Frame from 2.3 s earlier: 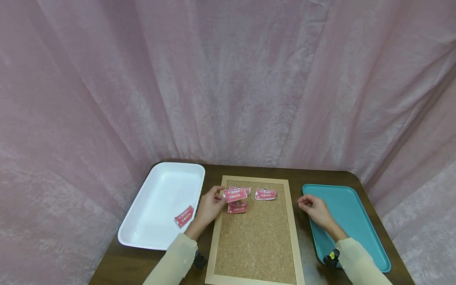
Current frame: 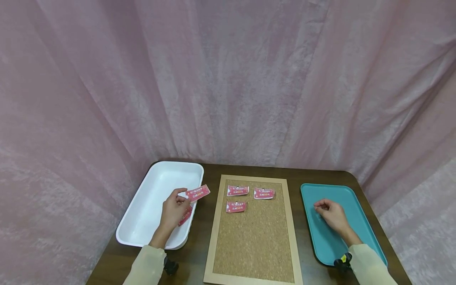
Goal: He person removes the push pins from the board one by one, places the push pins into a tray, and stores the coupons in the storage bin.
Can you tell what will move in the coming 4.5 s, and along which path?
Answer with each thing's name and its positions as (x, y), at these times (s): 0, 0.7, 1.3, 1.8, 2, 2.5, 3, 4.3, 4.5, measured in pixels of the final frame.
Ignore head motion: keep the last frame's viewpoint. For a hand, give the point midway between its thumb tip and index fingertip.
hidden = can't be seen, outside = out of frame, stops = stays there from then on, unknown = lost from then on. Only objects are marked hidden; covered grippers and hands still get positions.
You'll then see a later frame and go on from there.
pink coupon: (198, 193) (184, 197) (182, 203) (182, 207) (181, 209) stops
left hand: (187, 193) (174, 197) (172, 204) (173, 207) (173, 208) (173, 205) (175, 200) (204, 189) (208, 187)
right hand: (312, 206) (314, 209) (314, 210) (313, 211) (314, 212) (314, 213) (315, 211) (299, 196) (297, 195)

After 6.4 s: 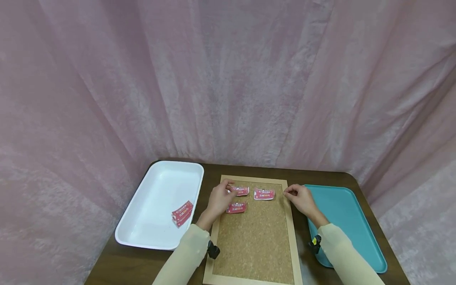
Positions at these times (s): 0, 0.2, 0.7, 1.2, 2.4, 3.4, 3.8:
left hand: (234, 186) (237, 188) (243, 187) (245, 187) (252, 190) stops
right hand: (282, 192) (282, 192) (275, 192) (270, 191) (265, 191) (263, 189) (261, 190)

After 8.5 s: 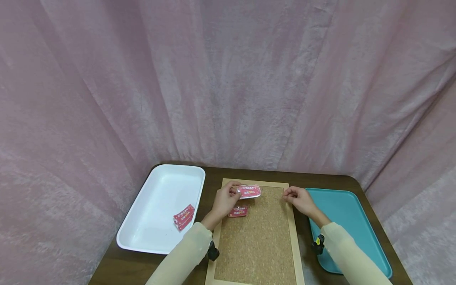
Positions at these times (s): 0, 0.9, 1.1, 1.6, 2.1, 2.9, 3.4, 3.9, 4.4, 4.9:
pink coupon: (249, 192) (237, 188) (234, 187) (226, 187) (219, 187) (204, 188) (193, 190) (189, 198) (187, 209) (185, 211)
small metal push pin: (284, 196) (295, 197) (298, 198) (307, 199) (314, 203) (322, 210) (322, 212) stops
left hand: (239, 188) (226, 186) (224, 185) (216, 186) (208, 186) (192, 187) (182, 190) (178, 198) (178, 209) (177, 210)
right hand: (281, 196) (293, 196) (297, 197) (305, 199) (310, 202) (319, 209) (319, 212) (319, 213) (319, 215) (318, 206)

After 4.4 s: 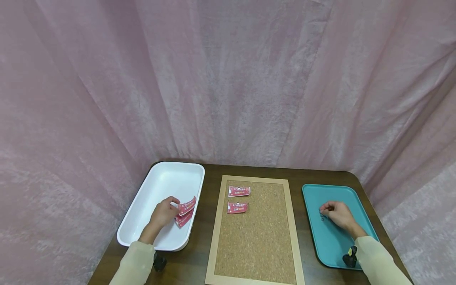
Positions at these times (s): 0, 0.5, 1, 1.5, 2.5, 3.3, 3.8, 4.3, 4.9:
left hand: (178, 206) (176, 207) (182, 194) (194, 190) (210, 190) (220, 190) (224, 193) (227, 197) (229, 201)
right hand: (318, 211) (317, 203) (306, 196) (293, 193) (276, 193) (264, 194) (257, 196) (252, 197) (247, 199)

